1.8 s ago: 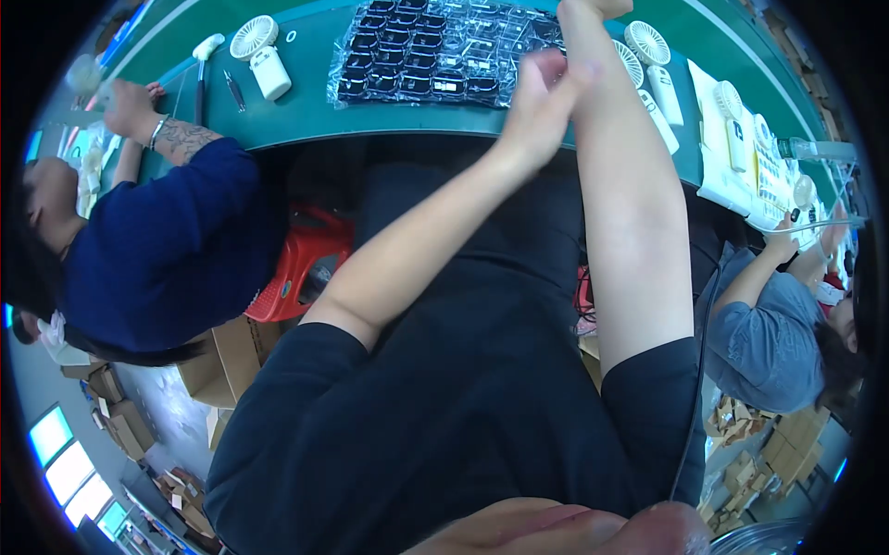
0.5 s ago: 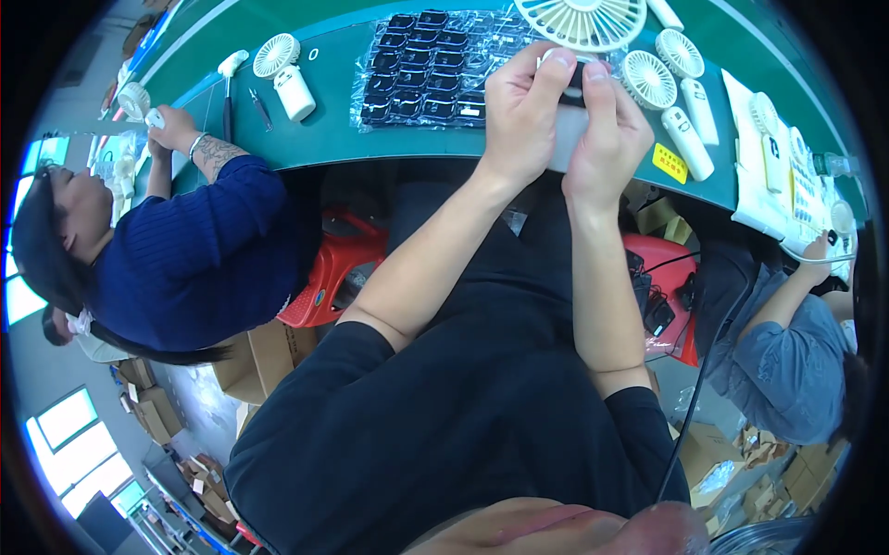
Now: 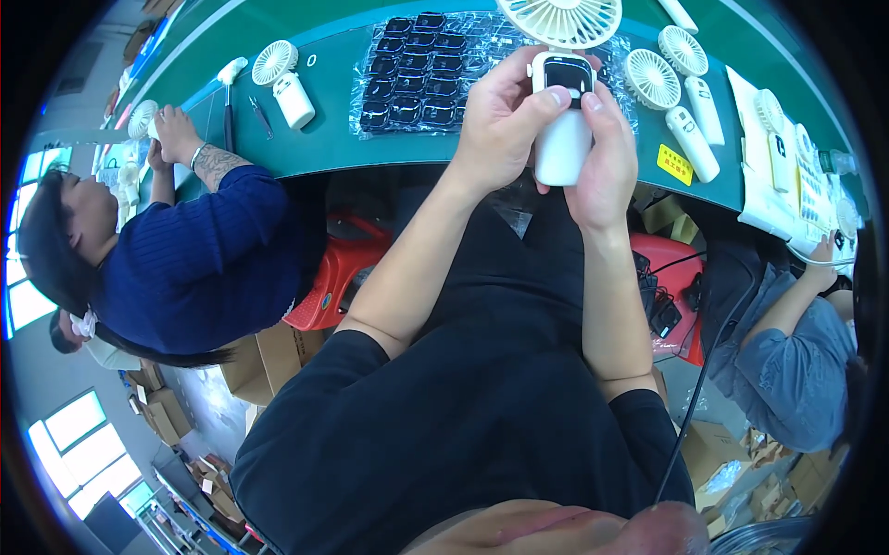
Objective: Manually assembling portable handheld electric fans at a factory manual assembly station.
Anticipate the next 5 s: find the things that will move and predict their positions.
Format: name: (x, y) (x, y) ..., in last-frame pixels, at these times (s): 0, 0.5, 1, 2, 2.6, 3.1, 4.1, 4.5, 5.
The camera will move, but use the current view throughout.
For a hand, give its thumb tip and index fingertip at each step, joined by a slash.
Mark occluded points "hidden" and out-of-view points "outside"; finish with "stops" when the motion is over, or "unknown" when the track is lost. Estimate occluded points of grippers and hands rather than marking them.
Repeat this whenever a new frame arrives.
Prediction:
white handheld fan: (563, 72) (574, 92) (573, 111) (558, 113) (603, 100) (756, 129) hidden hidden hidden
white handheld fan: hidden hidden hidden hidden hidden (725, 28) (531, 39) (511, 43) (513, 41)
black display cover: (567, 80) (578, 104) (575, 107) (565, 120) (613, 135) (760, 138) hidden hidden hidden
left hand: (564, 89)/(580, 60) (570, 120)/(583, 77) (568, 115)/(578, 82) (592, 101)/(600, 92) (606, 108)/(621, 102) (588, 197)/(609, 192) (503, 1)/(520, 0) (484, 20)/(502, 23) (492, 21)/(491, 20)
right hand: (592, 98)/(558, 80) (609, 121)/(573, 102) (600, 120)/(563, 103) (574, 136)/(573, 104) (593, 143)/(603, 125) (758, 133)/(761, 147) (584, 72)/(575, 51) (579, 82)/(572, 72) (611, 108)/(611, 103)

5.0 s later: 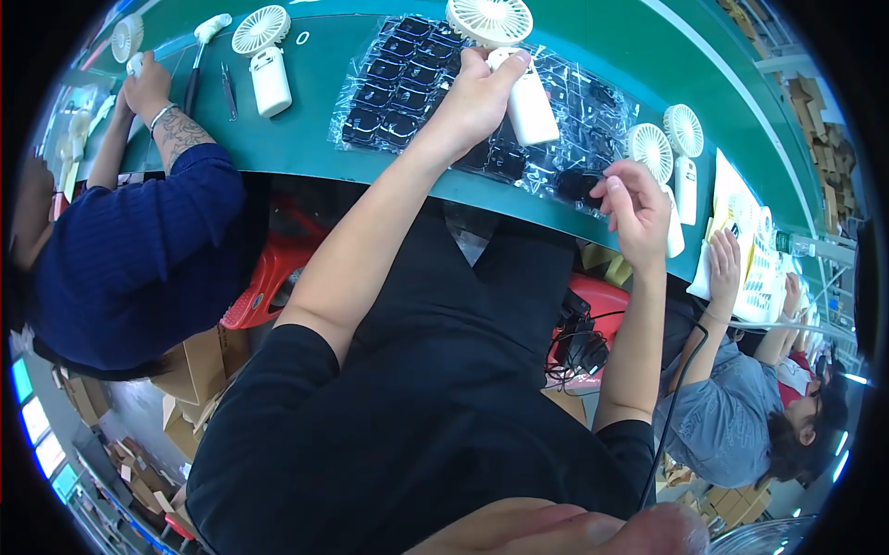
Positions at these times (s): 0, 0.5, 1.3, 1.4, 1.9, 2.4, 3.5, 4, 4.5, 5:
white handheld fan: (510, 65) (546, 71) (580, 111) (585, 115) (587, 133) (534, 109) (548, 143) (548, 148) (526, 154) (531, 170)
black display cover: (615, 187) (640, 153) (594, 160) (596, 177) (593, 210) (570, 166) (594, 201) (588, 202) (563, 205) (564, 218)
left hand: (520, 55)/(514, 51) (547, 67)/(563, 57) (597, 167)/(606, 115) (601, 176)/(613, 124) (605, 195)/(617, 141) (585, 150)/(598, 124) (592, 193)/(606, 158) (587, 228)/(605, 168) (562, 226)/(578, 168) (568, 227)/(586, 179)
right hand: (606, 177)/(607, 171) (657, 174)/(658, 150) (603, 177)/(621, 153) (615, 183)/(626, 149) (617, 206)/(628, 142) (588, 186)/(571, 144) (578, 220)/(565, 189) (604, 223)/(569, 202) (586, 219)/(552, 208) (592, 231)/(551, 218)

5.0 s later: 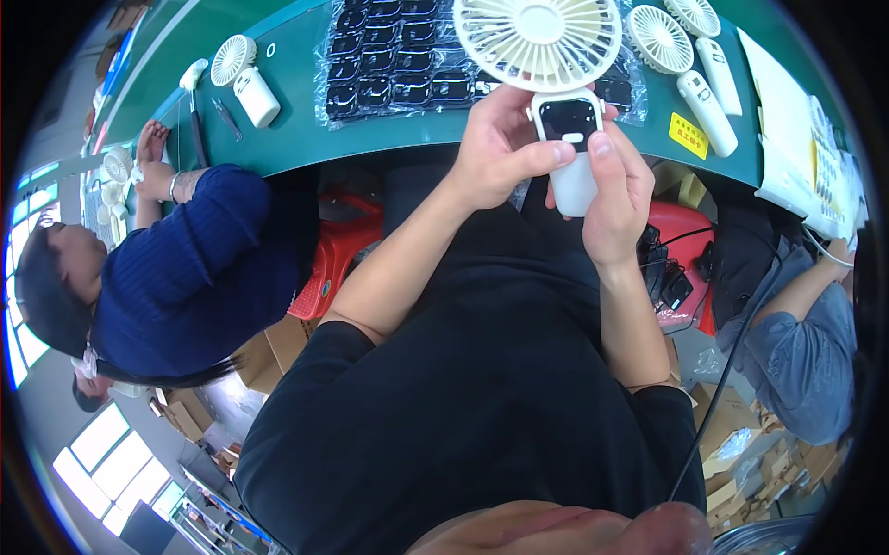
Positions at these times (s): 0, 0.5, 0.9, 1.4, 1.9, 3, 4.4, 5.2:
white handheld fan: (558, 94) (563, 80) (587, 74) (589, 68) (786, 94) hidden hidden hidden
white handheld fan: hidden hidden hidden hidden outside (512, 21) (538, 3) (569, 19)
black display cover: (568, 123) (577, 107) (605, 110) (619, 110) hidden hidden hidden hidden
black display cover: hidden hidden hidden hidden hidden (581, 87) (562, 24) (574, 53)
left hand: (569, 130)/(581, 75) (594, 78)/(607, 74) (600, 84)/(618, 73) (620, 82)/(625, 68) (485, 81)/(505, 67) outside outside (556, 25)/(565, 4)
right hand: (605, 130)/(559, 128) (603, 123)/(578, 111) (587, 130)/(586, 107) (623, 121)/(626, 109) (777, 94)/(792, 111) (591, 102)/(580, 71) (589, 18)/(587, 6) (586, 39)/(597, 46)

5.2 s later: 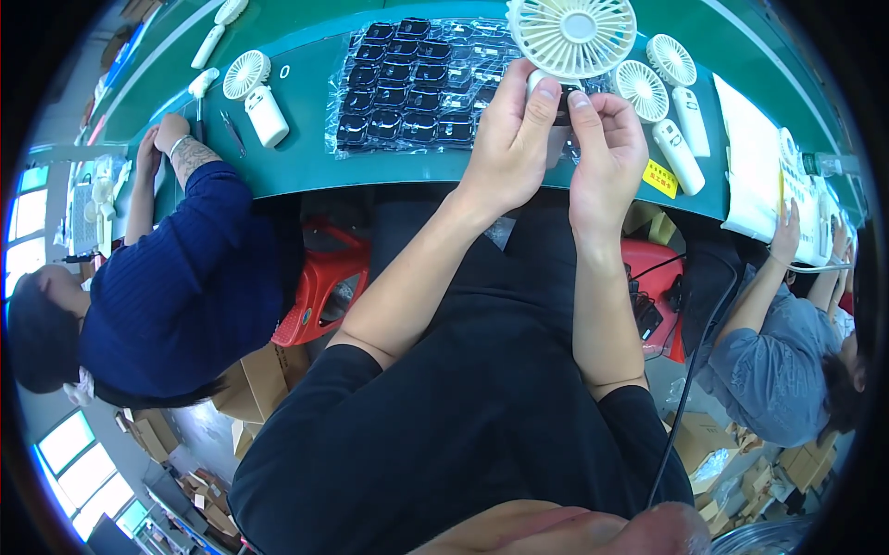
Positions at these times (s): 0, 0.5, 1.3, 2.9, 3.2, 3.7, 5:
white handheld fan: (564, 78) (551, 86) (545, 107) (569, 137) (574, 134) (574, 141) (598, 108)
black display cover: (564, 107) (551, 120) (546, 122) (571, 145) (576, 144) (578, 157) (607, 142)
left hand: (553, 83)/(560, 62) (536, 89)/(556, 57) (574, 106)/(578, 93) (559, 158)/(565, 113) (573, 162)/(574, 112) (564, 136)/(574, 121) (603, 126)/(630, 138)
right hand: (575, 95)/(584, 101) (569, 95)/(546, 90) (574, 129)/(545, 113) (588, 155)/(553, 146) (598, 167)/(560, 151) (565, 172)/(554, 158) (614, 149)/(606, 145)

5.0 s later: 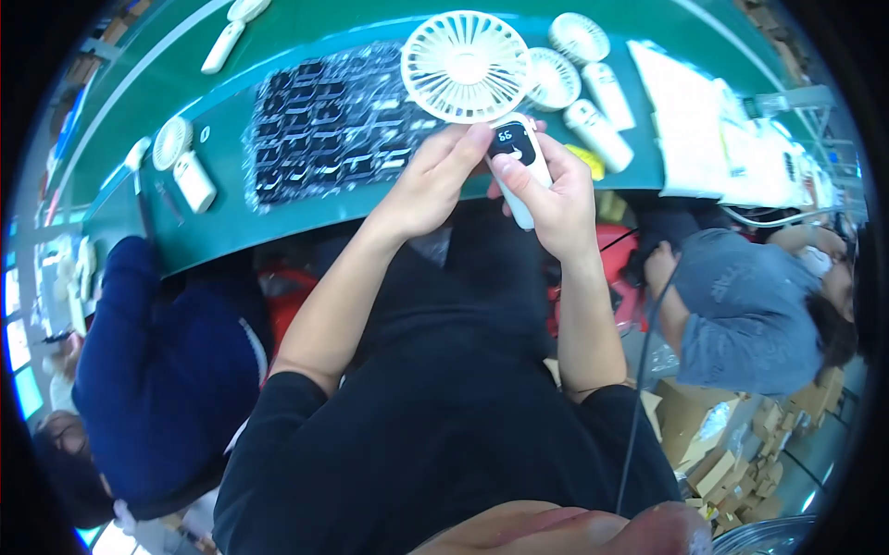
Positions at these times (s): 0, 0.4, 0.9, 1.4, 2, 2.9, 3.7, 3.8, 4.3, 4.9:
white handheld fan: (490, 114) (688, 99) hidden hidden hidden hidden hidden hidden hidden hidden
white handheld fan: (594, 68) (594, 68) (598, 64) (288, 112) (292, 115) (327, 87) (352, 110) (363, 106) (376, 106) (388, 133)
black display cover: hidden hidden hidden hidden (415, 144) hidden (462, 92) (443, 112) (434, 117) (438, 141)
left hand: (498, 132)/(536, 135) (488, 287)/(494, 268) (454, 273)/(469, 250) (332, 69)/(354, 64) (323, 75)/(340, 62) (347, 55)/(354, 51) (377, 81)/(401, 63) (370, 99)/(386, 64) (400, 110)/(411, 70) (419, 126)/(423, 86)
right hand: (519, 151)/(514, 146) (685, 107)/(701, 112) (609, 80)/(630, 81) (410, 153)/(401, 131) (414, 161)/(404, 139) (436, 140)/(436, 127) (484, 87)/(478, 58) (461, 101)/(460, 76) (442, 111)/(453, 88) (456, 117)/(432, 103)

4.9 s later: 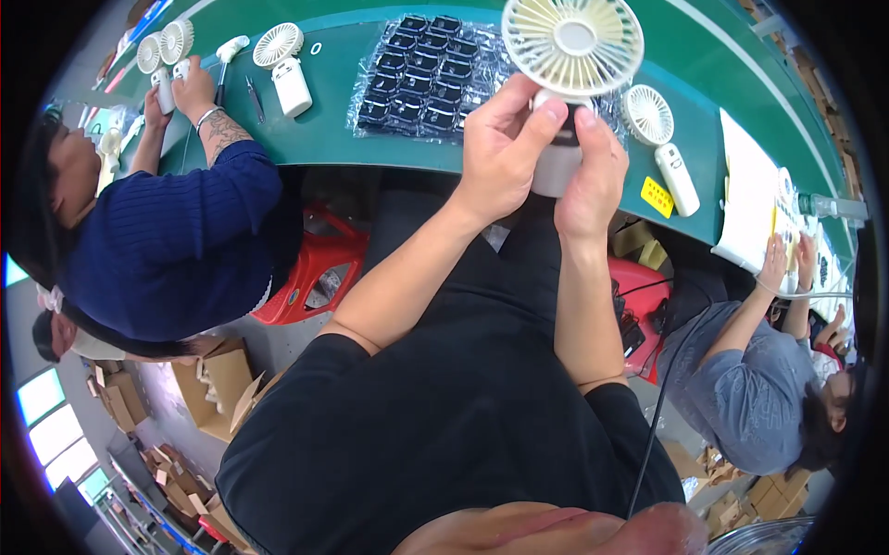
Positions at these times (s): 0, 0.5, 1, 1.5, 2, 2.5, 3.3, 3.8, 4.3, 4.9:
white handheld fan: (567, 92) (547, 109) (564, 126) (549, 140) (562, 142) (564, 147) (723, 138) (736, 156) hidden hidden
white handheld fan: (661, 147) (661, 147) (661, 147) (661, 147) (661, 147) (661, 147) (661, 147) (661, 147) (672, 118) (554, 63)
black display cover: (563, 125) (553, 131) (570, 141) (554, 156) (567, 155) (571, 166) (722, 154) hidden hidden hidden
left hand: (556, 104)/(566, 75) (570, 110)/(579, 103) (563, 120)/(581, 109) (547, 144)/(570, 122) (563, 165)/(582, 124) (560, 135)/(587, 131) (559, 64)/(581, 75) (521, 98)/(549, 104) (185, 280)/(210, 307) (539, 6)/(575, 33)
right hand: (584, 111)/(561, 93) (572, 140)/(546, 127) (584, 150)/(550, 145) (559, 169)/(536, 153) (595, 170)/(554, 163) (558, 175)/(554, 165) (706, 147)/(702, 151) (718, 140)/(741, 152) (667, 128)/(681, 133) (649, 68)/(658, 50)

